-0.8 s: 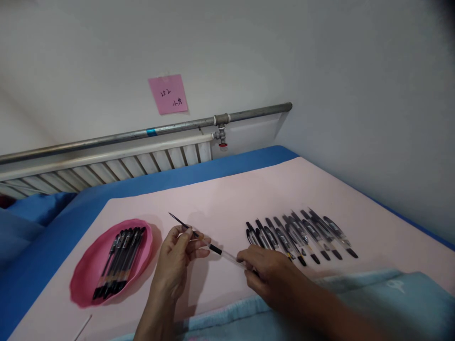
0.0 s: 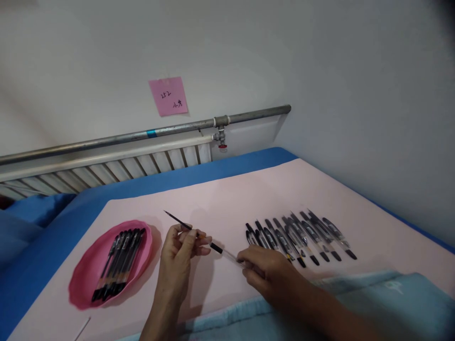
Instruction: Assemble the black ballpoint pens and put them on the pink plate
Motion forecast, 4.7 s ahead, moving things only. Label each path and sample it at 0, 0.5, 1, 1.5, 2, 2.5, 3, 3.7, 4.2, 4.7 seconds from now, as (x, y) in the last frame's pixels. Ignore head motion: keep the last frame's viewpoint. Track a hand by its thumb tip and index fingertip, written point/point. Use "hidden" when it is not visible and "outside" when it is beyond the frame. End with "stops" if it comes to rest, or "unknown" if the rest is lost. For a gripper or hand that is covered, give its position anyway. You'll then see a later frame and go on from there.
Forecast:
clear pen barrel with black grip: (231, 256) (231, 254) (229, 257) (244, 251) (280, 230) (277, 248) (276, 276) (269, 275) (268, 269) (264, 232)
small silver pen tip: hidden hidden hidden hidden hidden (246, 260) (237, 264) (236, 270) (238, 250) (235, 210)
left hand: (195, 229)/(193, 230) (194, 229)/(192, 230) (198, 233)/(195, 235) (197, 240)/(195, 226) (258, 259)/(263, 258) (248, 255)/(245, 256) (238, 270)/(232, 262) (237, 275)/(233, 263) (240, 250)/(236, 241) (233, 211)/(231, 203)
right hand: (251, 267)/(238, 264) (248, 259)/(237, 259) (244, 263)/(232, 259) (247, 253)/(239, 249) (283, 239)/(277, 233) (288, 259)/(276, 250) (293, 283)/(276, 275) (288, 282)/(271, 274) (286, 278)/(271, 270) (272, 236)/(267, 245)

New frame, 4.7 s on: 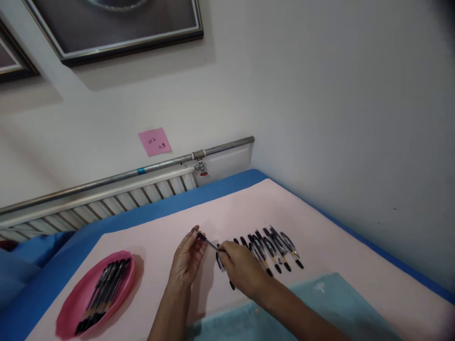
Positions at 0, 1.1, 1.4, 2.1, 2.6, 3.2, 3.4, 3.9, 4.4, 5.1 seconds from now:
clear pen barrel with black grip: (215, 248) (206, 244) (207, 245) (209, 246) (209, 245) (206, 247) (205, 250) (214, 234) (218, 232) (207, 248)
small silver pen tip: (198, 232) (191, 235) (193, 236) (195, 237) (194, 237) (193, 238) (193, 239) (202, 223) (205, 219) (192, 242)
clear and black pen cap: hidden hidden hidden hidden hidden hidden hidden (216, 258) (208, 264) (183, 237)
left hand: (196, 233)/(196, 226) (193, 234)/(193, 235) (194, 233)/(195, 234) (195, 233)/(195, 234) (194, 234)/(195, 234) (193, 234)/(194, 235) (193, 234)/(194, 235) (201, 237)/(203, 235) (212, 265)/(206, 266) (181, 239)/(181, 237)
right hand: (221, 251)/(217, 260) (213, 249)/(212, 259) (214, 253)/(211, 255) (215, 253)/(212, 254) (216, 252)/(213, 255) (213, 256)/(211, 253) (211, 257)/(208, 253) (219, 241)/(219, 243) (223, 238)/(222, 240) (215, 253)/(214, 258)

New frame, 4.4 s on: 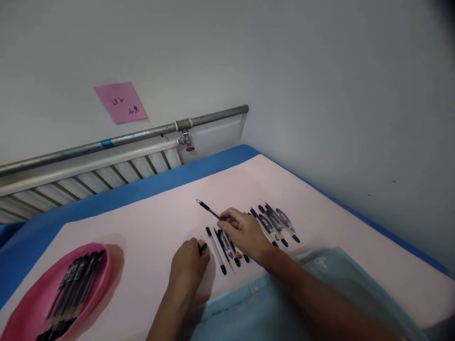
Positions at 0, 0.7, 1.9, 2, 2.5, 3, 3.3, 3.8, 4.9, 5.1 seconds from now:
clear pen barrel with black grip: (218, 217) (204, 236) (95, 254) (86, 256) (73, 274) (58, 294) stops
small silver pen tip: (198, 201) (183, 228) hidden hidden hidden hidden hidden hidden hidden hidden
clear and black pen cap: (203, 249) (171, 224) (102, 236) (96, 237) hidden hidden hidden hidden hidden hidden
clear pen barrel with black grip: (216, 251) (216, 251) (216, 251) (216, 251) (216, 251) (208, 251) (216, 236) (228, 213) (208, 239) (206, 241)
thin black ink refill: (224, 250) (224, 250) (224, 250) (224, 250) (224, 250) (224, 250) (224, 250) (224, 250) (177, 233) (166, 230)
left hand: (206, 248)/(201, 251) (168, 226)/(169, 224) unknown
right hand: (220, 221)/(219, 223) (212, 238)/(210, 243) (204, 245)/(202, 244) (204, 248)/(201, 249) (207, 256)/(201, 260) (211, 266)/(208, 266) (223, 243)/(215, 233) (234, 223)/(224, 209) (226, 246)/(215, 245) (226, 250)/(213, 249)

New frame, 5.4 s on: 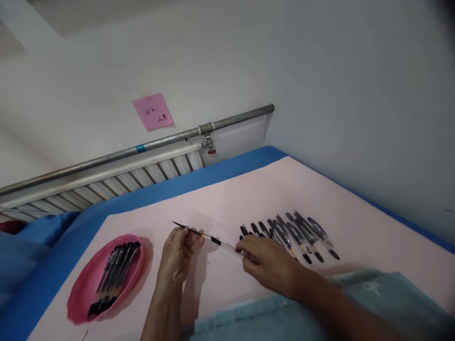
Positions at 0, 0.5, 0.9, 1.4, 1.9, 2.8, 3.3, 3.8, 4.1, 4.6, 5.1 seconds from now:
thin black ink refill: (192, 230) (190, 230) (190, 229) (189, 228) (190, 226) (192, 223) (192, 221) (192, 222) (188, 223) (201, 224) (208, 222)
left hand: (190, 228)/(187, 229) (188, 227)/(184, 230) (189, 227)/(186, 229) (201, 228)/(203, 229) (202, 229)/(206, 230) (202, 226)/(207, 226) (200, 225)/(205, 225) (200, 225)/(205, 225) (201, 225)/(204, 225) (211, 231)/(213, 229) (215, 232)/(220, 229)
right hand: (249, 259)/(237, 256) (250, 259)/(237, 256) (249, 259)/(237, 257) (247, 255)/(236, 254) (246, 254)/(236, 253) (245, 254)/(236, 254) (241, 253)/(232, 255) (235, 248)/(231, 246) (232, 249)/(231, 258) (233, 244)/(231, 252) (230, 246)/(225, 249)

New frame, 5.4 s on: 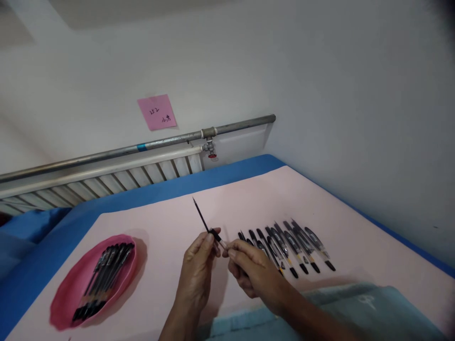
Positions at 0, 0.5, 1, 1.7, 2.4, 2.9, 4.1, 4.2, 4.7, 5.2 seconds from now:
clear pen barrel with black grip: (227, 250) (225, 252) (225, 254) (225, 255) (228, 251) (258, 227) (230, 253) stops
thin black ink refill: (205, 224) (185, 226) (186, 226) (186, 226) (195, 227) hidden hidden hidden hidden hidden
small silver pen tip: hidden hidden hidden hidden hidden (243, 259) (203, 233) (204, 233) (209, 234) (208, 235)
left hand: (211, 234)/(215, 229) (197, 229)/(198, 223) (198, 230)/(199, 224) (199, 229)/(199, 225) (207, 235)/(210, 229) (238, 260)/(248, 257) (202, 233)/(201, 229) (203, 234)/(202, 229) (210, 235)/(207, 233) (209, 236)/(207, 234)
right hand: (229, 249)/(227, 256) (229, 255)/(227, 267) (229, 255)/(227, 266) (230, 257)/(228, 265) (231, 254)/(227, 259) (259, 226)/(254, 228) (235, 253)/(233, 261) (235, 253)/(233, 261) (234, 252)/(231, 257) (231, 257)/(230, 256)

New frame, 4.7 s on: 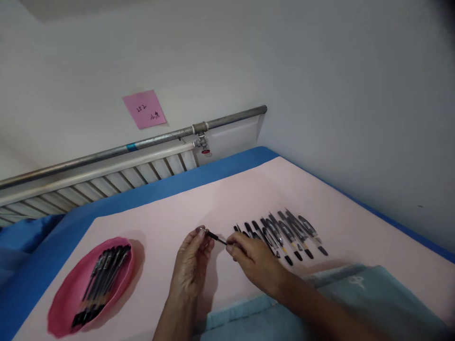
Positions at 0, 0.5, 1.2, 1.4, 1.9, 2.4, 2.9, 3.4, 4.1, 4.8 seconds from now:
clear pen barrel with black grip: (225, 243) (224, 246) (220, 243) (219, 240) (217, 240) (212, 242) (219, 254) (256, 220) (231, 252) (231, 248)
small silver pen tip: (204, 230) (203, 231) (196, 230) (195, 229) (193, 229) (188, 229) (199, 231) (238, 201) (207, 242) hidden
clear and black pen cap: (240, 248) (240, 248) (240, 248) (240, 248) (240, 248) (240, 248) (240, 248) (238, 243) (196, 232) (204, 232)
left hand: (205, 231)/(201, 229) (204, 232)/(202, 230) (196, 229)/(194, 229) (195, 228)/(194, 228) (192, 228)/(191, 227) (192, 227)/(190, 229) (200, 230)/(199, 230) (244, 250)/(247, 246) (196, 232)/(193, 230) (207, 234)/(203, 232)
right hand: (229, 246)/(227, 251) (227, 251)/(226, 250) (229, 249)/(224, 245) (229, 246)/(226, 248) (228, 247)/(226, 247) (226, 248)/(228, 260) (232, 239)/(231, 242) (250, 219)/(247, 222) (227, 252)/(226, 260) (229, 248)/(227, 253)

